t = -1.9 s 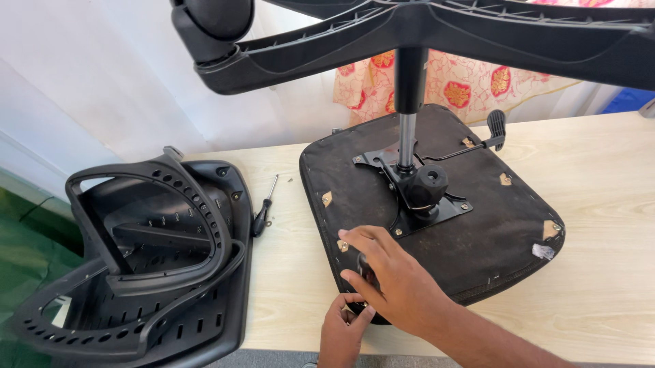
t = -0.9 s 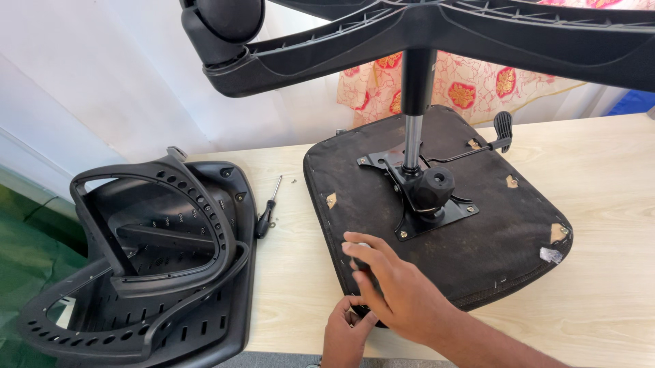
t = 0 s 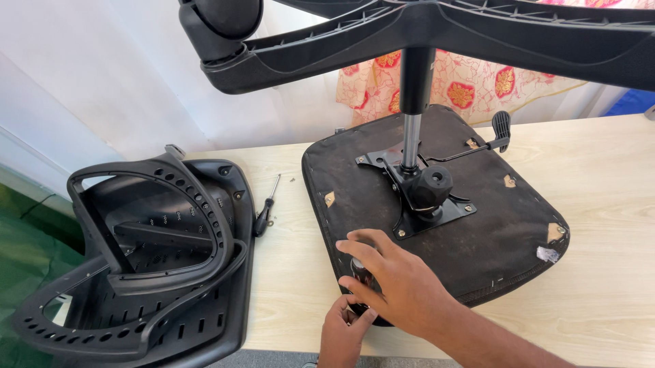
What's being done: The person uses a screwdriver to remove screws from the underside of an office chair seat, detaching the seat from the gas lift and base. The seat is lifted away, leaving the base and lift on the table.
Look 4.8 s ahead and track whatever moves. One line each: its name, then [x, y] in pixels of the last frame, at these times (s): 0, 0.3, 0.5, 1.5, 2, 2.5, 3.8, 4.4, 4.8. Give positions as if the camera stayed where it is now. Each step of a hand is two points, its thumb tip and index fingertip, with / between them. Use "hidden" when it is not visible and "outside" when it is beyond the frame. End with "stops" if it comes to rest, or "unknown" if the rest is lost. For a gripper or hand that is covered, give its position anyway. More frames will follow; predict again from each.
right hand: [344, 283]/[341, 244] [353, 281]/[349, 246] [358, 281]/[348, 251] [352, 283]/[336, 245] [355, 277]/[337, 246] [359, 270]/[344, 239] [347, 285]/[337, 250] [350, 282]/[340, 245] [346, 277]/[341, 252]

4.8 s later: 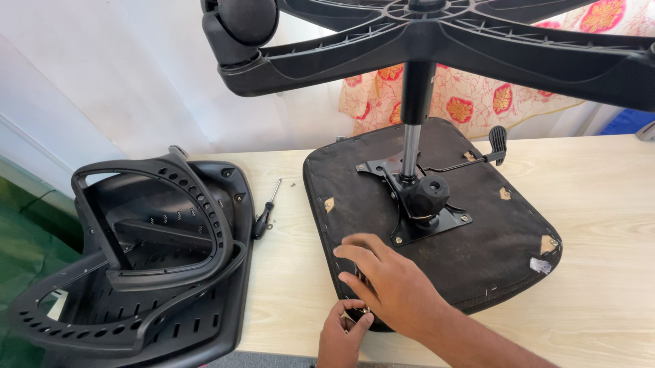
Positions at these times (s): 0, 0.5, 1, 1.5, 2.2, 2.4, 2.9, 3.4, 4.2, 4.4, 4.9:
right hand: [345, 278]/[341, 253] [356, 271]/[342, 236] [351, 279]/[343, 254] [366, 279]/[343, 249] [364, 279]/[349, 251] [354, 281]/[340, 256] [349, 279]/[333, 246] [342, 288]/[332, 248] [354, 280]/[338, 245] [346, 282]/[338, 248] [351, 274]/[333, 240]

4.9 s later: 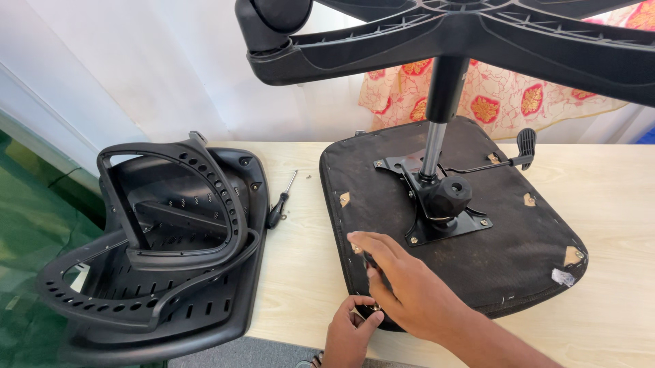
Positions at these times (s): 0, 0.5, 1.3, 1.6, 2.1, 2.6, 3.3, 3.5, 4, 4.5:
right hand: [366, 271]/[350, 236] [365, 277]/[357, 244] [357, 271]/[351, 236] [360, 277]/[357, 235] [366, 277]/[354, 242] [364, 280]/[354, 244] [369, 279]/[357, 245] [360, 280]/[352, 246] [385, 274]/[363, 239] [373, 273]/[367, 235]

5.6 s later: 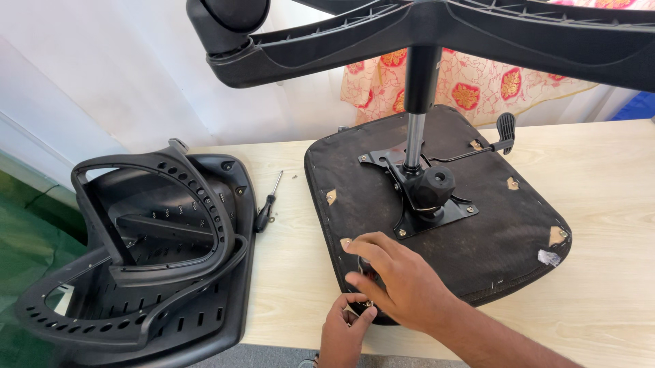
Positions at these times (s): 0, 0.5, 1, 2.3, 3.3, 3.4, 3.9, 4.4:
right hand: [353, 279]/[348, 244] [367, 275]/[350, 241] [356, 279]/[355, 249] [360, 277]/[349, 237] [358, 277]/[347, 241] [350, 281]/[345, 243] [366, 277]/[347, 244] [355, 277]/[350, 240]

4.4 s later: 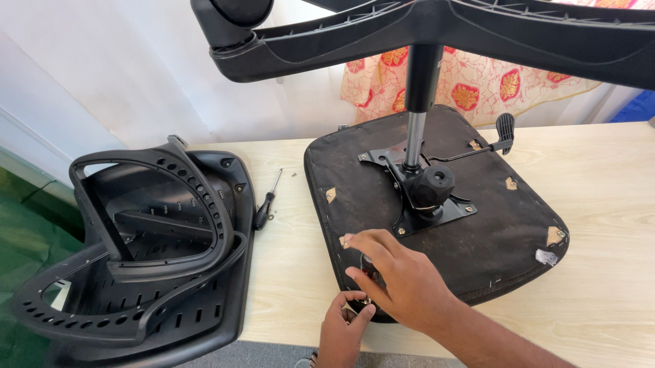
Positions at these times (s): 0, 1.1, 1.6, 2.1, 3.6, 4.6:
right hand: [354, 274]/[349, 238] [354, 274]/[346, 242] [358, 270]/[349, 236] [346, 280]/[347, 245] [370, 261]/[353, 228] [357, 268]/[346, 241]

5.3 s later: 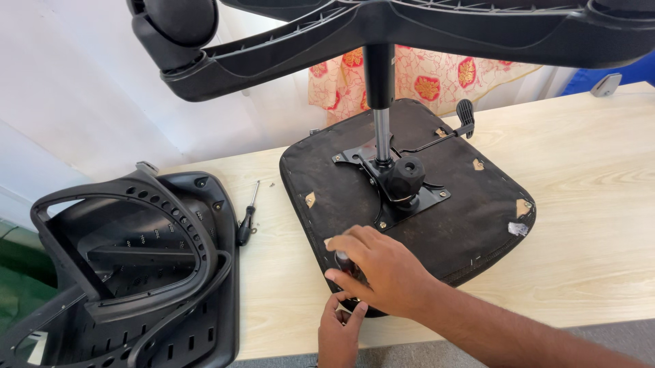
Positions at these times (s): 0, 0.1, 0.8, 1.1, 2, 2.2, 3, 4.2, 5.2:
right hand: [332, 275]/[332, 246] [337, 269]/[333, 242] [337, 273]/[322, 246] [332, 279]/[327, 247] [341, 270]/[325, 247] [336, 273]/[321, 247] [348, 275]/[324, 247] [333, 275]/[320, 246] [347, 271]/[327, 241]

